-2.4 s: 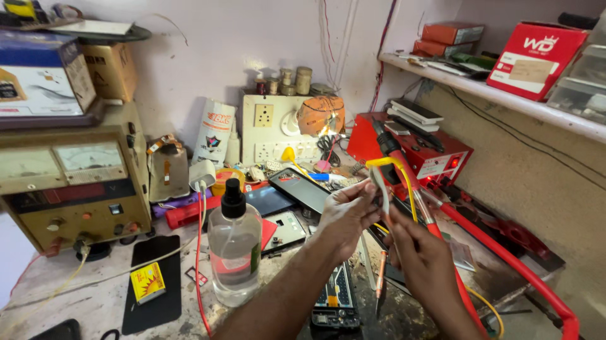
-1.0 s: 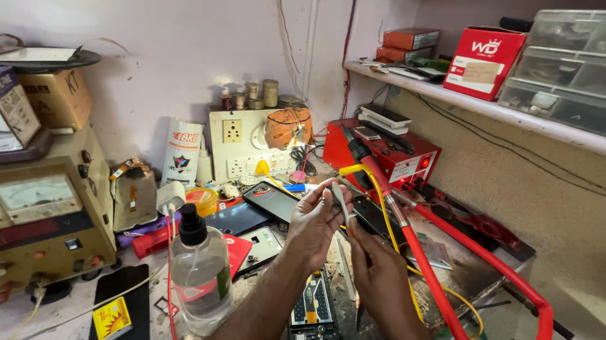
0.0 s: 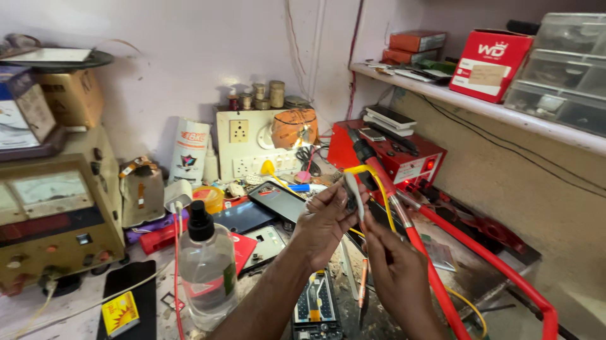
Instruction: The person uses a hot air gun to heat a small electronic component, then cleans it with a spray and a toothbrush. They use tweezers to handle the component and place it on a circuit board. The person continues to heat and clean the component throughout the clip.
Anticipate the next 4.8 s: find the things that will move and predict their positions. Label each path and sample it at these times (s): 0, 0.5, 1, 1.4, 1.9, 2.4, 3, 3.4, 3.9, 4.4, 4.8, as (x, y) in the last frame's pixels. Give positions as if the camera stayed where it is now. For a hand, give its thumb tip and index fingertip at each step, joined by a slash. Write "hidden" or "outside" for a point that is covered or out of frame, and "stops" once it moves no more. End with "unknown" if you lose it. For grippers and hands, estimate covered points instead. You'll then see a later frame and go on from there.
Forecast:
white and orange toothbrush: (363, 223) (354, 229) (349, 241) (351, 232) (350, 249) (361, 220) (368, 224) (373, 231) (377, 259) (422, 258) (423, 247)
small dark circuit board: (351, 201) (334, 187) (329, 201) (335, 203) (335, 197) (347, 201) (357, 207) (356, 204) (354, 204) (391, 197) (403, 200)
left hand: (341, 192)/(351, 182) (329, 187)/(341, 177) (316, 179)/(342, 179) (321, 178)/(354, 182) (321, 173)/(355, 180) (337, 181)/(366, 178) (339, 179)/(381, 192) (346, 183)/(372, 183) (351, 186)/(362, 176) (379, 199)/(382, 185) (398, 206)/(396, 196)
right hand: (371, 242)/(368, 220) (361, 253)/(358, 227) (356, 261)/(354, 237) (359, 262)/(358, 237) (354, 265)/(351, 242) (366, 247)/(368, 224) (371, 250)/(374, 224) (378, 260)/(382, 233) (382, 286)/(391, 261) (422, 285)/(431, 258) (430, 272)/(436, 248)

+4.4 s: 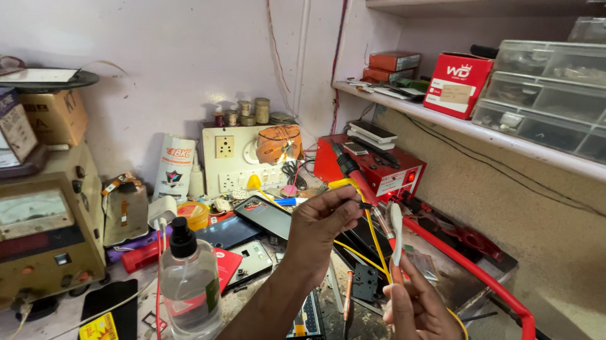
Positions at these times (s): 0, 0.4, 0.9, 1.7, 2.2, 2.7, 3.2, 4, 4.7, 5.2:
white and orange toothbrush: (396, 263) (394, 251) (429, 249) (410, 261) (406, 254) (412, 254) (411, 256) (410, 273) (401, 275) (413, 285)
small dark circuit board: (363, 205) (372, 208) (381, 211) (379, 212) (383, 216) (386, 214) (387, 215) (393, 225) (383, 223) (392, 217)
left hand: (351, 207)/(354, 194) (368, 214)/(365, 204) (377, 216)/(373, 209) (377, 219)/(373, 209) (381, 221)/(373, 215) (378, 223)/(374, 213) (384, 222)/(381, 214) (390, 232)/(383, 202) (380, 228)/(374, 174) (385, 223)/(383, 185)
right hand: (396, 289)/(405, 262) (401, 276)/(407, 252) (425, 272)/(431, 250) (417, 284)/(411, 259) (409, 272)/(413, 255) (416, 280)/(421, 260) (416, 282)/(422, 261) (417, 300)/(418, 280) (412, 304)/(413, 281) (407, 295)/(410, 274)

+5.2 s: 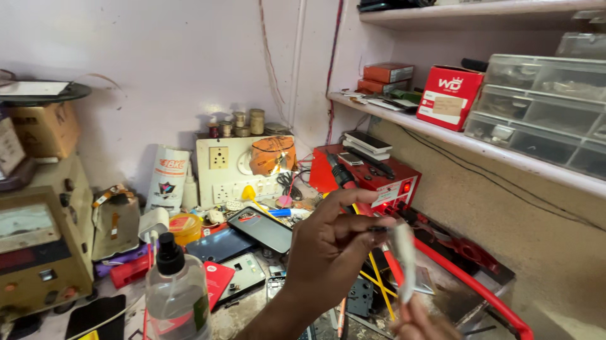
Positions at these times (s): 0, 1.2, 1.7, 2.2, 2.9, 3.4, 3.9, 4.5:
white and orange toothbrush: (405, 297) (397, 265) (378, 283) (387, 282) (394, 289) (388, 272) (425, 258) (430, 258)
small dark circuit board: (380, 229) (381, 216) (382, 214) (385, 211) (389, 214) (374, 213) (379, 217) (392, 228)
left hand: (373, 236)/(371, 197) (368, 216)/(389, 196) (358, 218)/(381, 199) (364, 217)/(388, 194) (382, 229)/(394, 196) (366, 223)/(383, 194) (365, 222)/(383, 198) (381, 235)/(398, 211)
right hand: (400, 307)/(403, 285) (396, 301)/(401, 282) (383, 303)/(397, 285) (389, 302)/(399, 282) (402, 298)/(403, 278) (387, 297)/(390, 277) (421, 283)/(428, 261) (424, 292)/(433, 269)

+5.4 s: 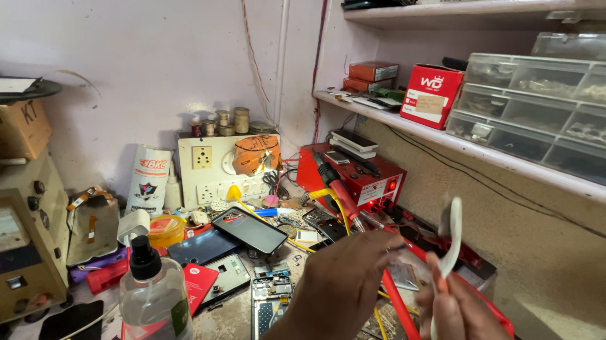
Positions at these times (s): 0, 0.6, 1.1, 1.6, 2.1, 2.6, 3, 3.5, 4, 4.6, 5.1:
white and orange toothbrush: (443, 272) (405, 286) (398, 308) (401, 294) (398, 289) (399, 292) (392, 303) (396, 312) (416, 303) (400, 302) (456, 250)
small dark circuit board: (370, 235) (369, 241) (374, 241) (372, 249) (369, 248) (366, 242) (372, 244) (379, 246) (376, 246) (373, 247) (399, 256)
left hand: (389, 260)/(396, 242) (369, 248)/(370, 221) (367, 247)/(369, 218) (378, 255)/(370, 219) (372, 251)/(369, 216) (371, 246)/(367, 214) (367, 258)/(371, 214) (380, 254)/(377, 223) (381, 261)/(384, 244) (369, 251)/(365, 211) (383, 270)/(394, 261)
right hand: (436, 299)/(437, 269) (415, 295)/(409, 290) (404, 301)/(389, 315) (407, 295)/(399, 318) (403, 292)/(389, 310) (409, 285)/(395, 302) (419, 298)/(395, 299) (395, 302)/(378, 293) (399, 289)/(389, 277) (407, 300)/(404, 285) (429, 268)/(428, 246)

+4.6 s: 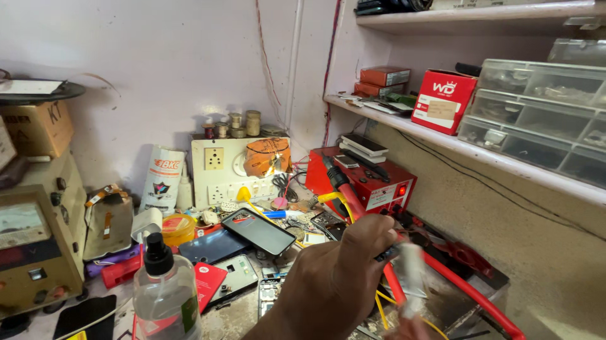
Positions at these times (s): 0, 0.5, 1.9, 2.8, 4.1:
white and orange toothbrush: (411, 312) (470, 261) (392, 278) (394, 268) (327, 295)
small dark circuit board: (386, 254) (412, 264) (372, 230) (364, 241) (292, 238)
left hand: (382, 258)/(379, 218) (396, 277)/(407, 269) (369, 236)/(379, 198) (355, 236)/(360, 224) (285, 224)/(293, 222)
right hand: (418, 310)/(415, 294) (442, 277)/(441, 255) (393, 296)/(407, 274) (395, 287)/(400, 261) (400, 228)/(395, 223)

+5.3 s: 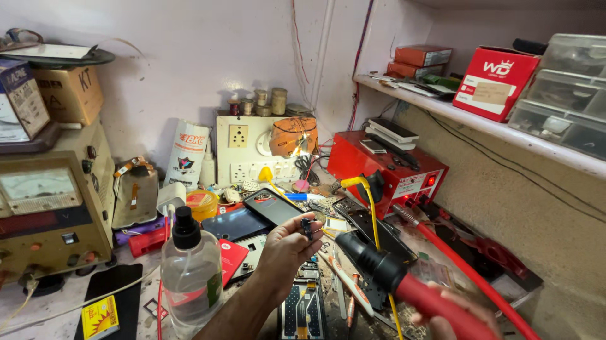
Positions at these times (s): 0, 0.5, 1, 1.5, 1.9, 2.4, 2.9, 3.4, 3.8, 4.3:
small dark circuit board: (308, 229) (314, 233) (321, 238) (328, 237) (334, 233) (335, 238) (333, 243) (334, 247) (334, 245) (337, 242)
red and black hot air gun: (409, 288) (388, 294) (387, 291) (405, 293) (416, 292) stops
left hand: (304, 238)/(313, 216) (307, 224)/(322, 221) (316, 230)/(329, 223) (325, 234)/(334, 224) (327, 231)/(336, 220) (325, 229)/(338, 228) (327, 231)/(341, 228) (327, 234)/(338, 230) (326, 234)/(339, 231) (329, 238)/(339, 231)
right hand: (434, 313)/(444, 291) (403, 324)/(424, 306) (399, 316)/(422, 299) (425, 314)/(438, 295) (449, 321)/(459, 305) (448, 316)/(465, 305) (450, 323)/(463, 307) (456, 327)/(467, 311) (455, 326)/(466, 309) (444, 320)/(458, 307)

